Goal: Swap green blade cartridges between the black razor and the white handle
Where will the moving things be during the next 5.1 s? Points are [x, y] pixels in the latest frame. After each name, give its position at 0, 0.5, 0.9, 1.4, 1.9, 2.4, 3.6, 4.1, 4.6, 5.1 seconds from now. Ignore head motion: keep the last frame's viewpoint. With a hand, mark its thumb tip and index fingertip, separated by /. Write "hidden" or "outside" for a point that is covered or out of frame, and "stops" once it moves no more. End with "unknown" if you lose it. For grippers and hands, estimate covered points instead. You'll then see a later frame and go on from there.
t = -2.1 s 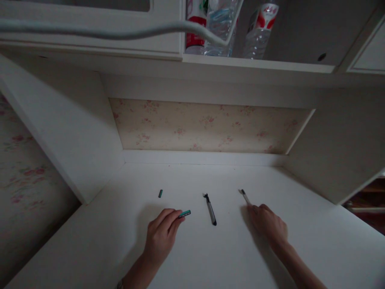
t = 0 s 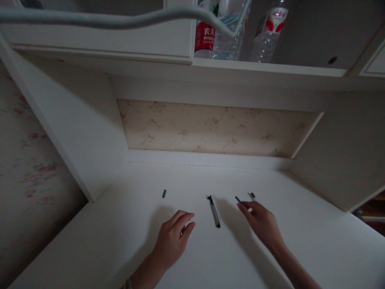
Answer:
green blade cartridge: [239, 201] [272, 210] stops
green blade cartridge: [164, 193] [164, 193] [164, 193] [164, 193] [165, 193] [170, 193] [189, 217] [192, 220] stops
black and gray razor handle: [214, 212] [214, 212] [214, 212] [214, 212] [218, 204] [214, 216] [203, 240] [202, 237] stops
left hand: [193, 225]/[196, 217] [198, 230]/[203, 228] [193, 223]/[197, 224] [164, 196]/[168, 188] [164, 199]/[167, 193] [173, 198]/[171, 194] [184, 223]/[192, 212] [187, 227]/[194, 216] [188, 227]/[195, 217] [189, 232]/[195, 221]
right hand: [241, 204]/[240, 206] [271, 212]/[275, 219] [274, 209]/[275, 217] [223, 209]/[221, 207] [218, 207]/[216, 206] [208, 206]/[207, 205] [201, 225]/[200, 242] [200, 228]/[196, 244] [198, 229]/[194, 245] [198, 230]/[196, 247]

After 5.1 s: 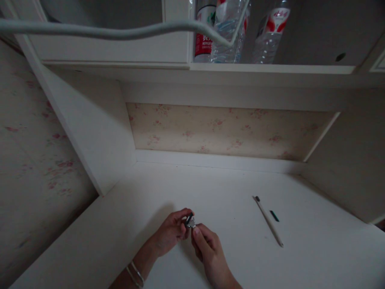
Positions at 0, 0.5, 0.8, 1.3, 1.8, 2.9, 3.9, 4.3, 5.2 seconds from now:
black and gray razor handle: [194, 233] [195, 231] [195, 230] [194, 230] [195, 229] [195, 228] [193, 229] [198, 246] [198, 239]
left hand: [185, 228]/[193, 219] [184, 225]/[195, 221] [185, 225]/[194, 217] [185, 224]/[195, 215] [186, 225]/[195, 217] [186, 226]/[195, 215] [190, 232]/[192, 225] [188, 233]/[193, 231] [189, 219]/[190, 212]
right hand: [195, 228]/[192, 244] [195, 230]/[188, 244] [195, 230]/[189, 243] [195, 229]/[189, 242] [195, 228]/[189, 242] [196, 227]/[194, 241] [193, 227]/[191, 243] [193, 229]/[189, 246] [194, 222]/[186, 225]

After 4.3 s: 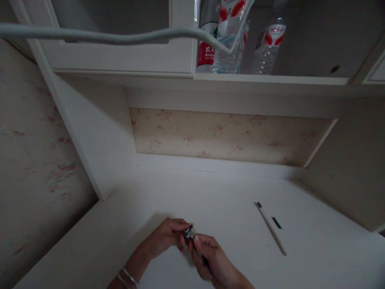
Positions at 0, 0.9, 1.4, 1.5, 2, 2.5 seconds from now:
green blade cartridge: [188, 231] [189, 220] [188, 220] [189, 220] [189, 220] [207, 203]
black and gray razor handle: [200, 253] [200, 246] [194, 249] [194, 250] [191, 252] [211, 226]
left hand: [190, 240]/[194, 237] [191, 225]/[192, 218] [191, 224]/[192, 222] [191, 223]/[192, 222] [190, 222]/[193, 221] [187, 217]/[188, 210]
right hand: [195, 235]/[191, 253] [196, 228]/[188, 231] [193, 229]/[184, 235] [193, 229]/[184, 237] [191, 231]/[181, 232] [206, 220]/[206, 214]

